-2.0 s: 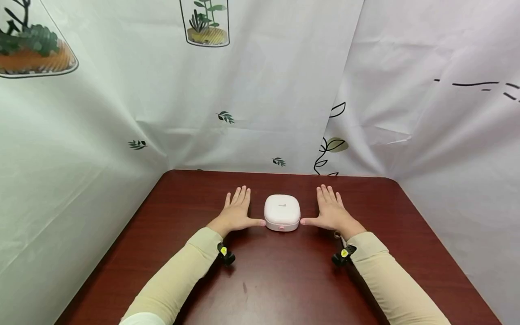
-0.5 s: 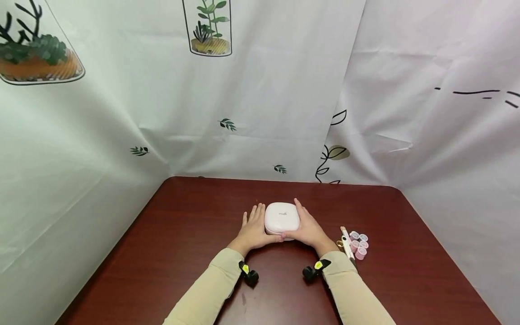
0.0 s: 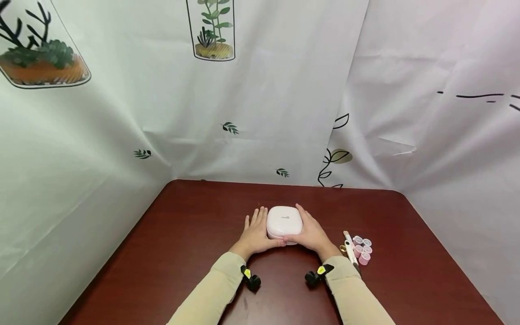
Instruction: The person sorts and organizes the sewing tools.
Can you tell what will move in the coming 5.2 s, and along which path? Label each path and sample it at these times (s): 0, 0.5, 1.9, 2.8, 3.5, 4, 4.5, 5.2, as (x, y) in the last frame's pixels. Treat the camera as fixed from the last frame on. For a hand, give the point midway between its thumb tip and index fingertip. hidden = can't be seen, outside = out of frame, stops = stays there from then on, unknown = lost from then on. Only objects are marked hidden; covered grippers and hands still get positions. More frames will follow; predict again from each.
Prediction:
right hand: (287, 221) (287, 221) (286, 199) (287, 181) (287, 178) (290, 174) (291, 170) (295, 176)

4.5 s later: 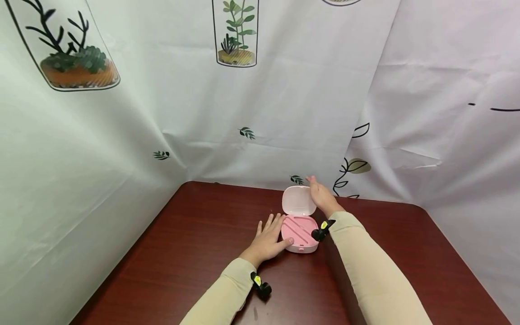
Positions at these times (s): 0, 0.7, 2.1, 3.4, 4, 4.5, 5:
pink insert tray: (299, 231) (299, 231) (293, 229) (318, 220) (332, 219) (327, 224) (326, 218)
right hand: (307, 177) (311, 183) (295, 230) (321, 218) (335, 218) (330, 225) (330, 217)

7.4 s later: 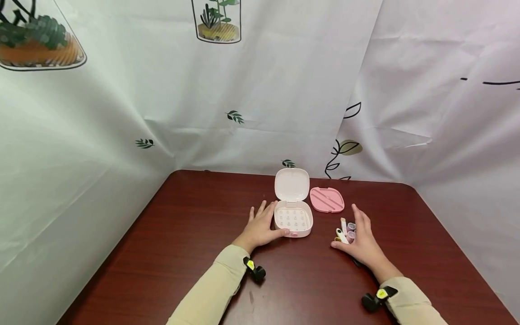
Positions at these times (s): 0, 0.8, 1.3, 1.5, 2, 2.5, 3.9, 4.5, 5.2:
white and black thread snips: (344, 238) (331, 236) stops
slim pale pink needle case: (344, 226) (329, 219) stops
purple thread spool: (351, 227) (342, 218) (342, 218) (342, 218) (342, 217) (344, 211) (295, 204) (289, 210) (288, 210)
light pink thread spool: (351, 235) (342, 223) stops
gold thimble ring: (338, 238) (319, 229) stops
right hand: (341, 226) (331, 213) (346, 214) (345, 216) (343, 218) (344, 210) (294, 204) (287, 210) (286, 210)

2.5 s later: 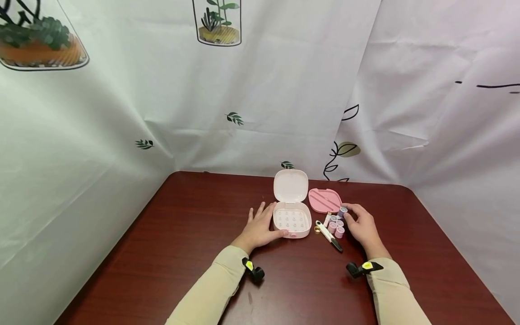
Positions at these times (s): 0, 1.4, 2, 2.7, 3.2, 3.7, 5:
purple thread spool: (342, 212) (294, 205) (288, 211) stops
right hand: (343, 211) (292, 204) (286, 211) (285, 211) (288, 209) (316, 202) (331, 219)

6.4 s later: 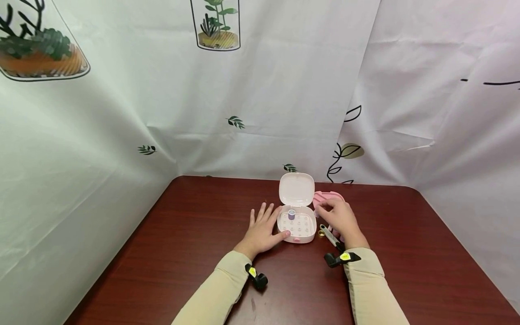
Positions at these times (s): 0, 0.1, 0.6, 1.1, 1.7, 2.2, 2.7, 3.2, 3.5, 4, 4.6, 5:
lilac thread spool: (317, 211) (315, 211) (305, 211) (300, 215) stops
salmon pink thread spool: (336, 231) (336, 231) (336, 231) (336, 231) (336, 231) (336, 231) (336, 231) (336, 231) (336, 230) (336, 227) (322, 219) (316, 215)
right hand: (315, 208) (313, 208) (302, 209) (296, 212) (295, 213) (300, 211) (326, 211) (334, 228) (333, 230) (333, 225) (318, 218) (313, 216)

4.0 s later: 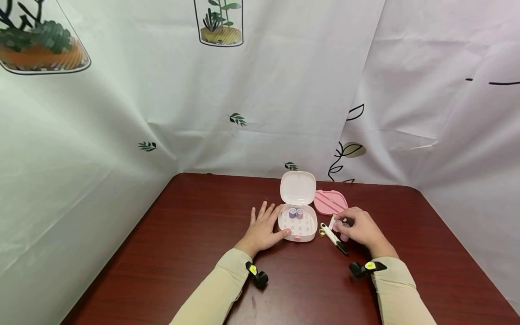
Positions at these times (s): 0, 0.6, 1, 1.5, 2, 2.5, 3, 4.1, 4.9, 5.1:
salmon pink thread spool: (337, 226) (323, 217) (317, 214) (304, 220) stops
right hand: (334, 225) (320, 217) (314, 215) (301, 217) (298, 220) (297, 220) (297, 221) (347, 223) (344, 227) (343, 226)

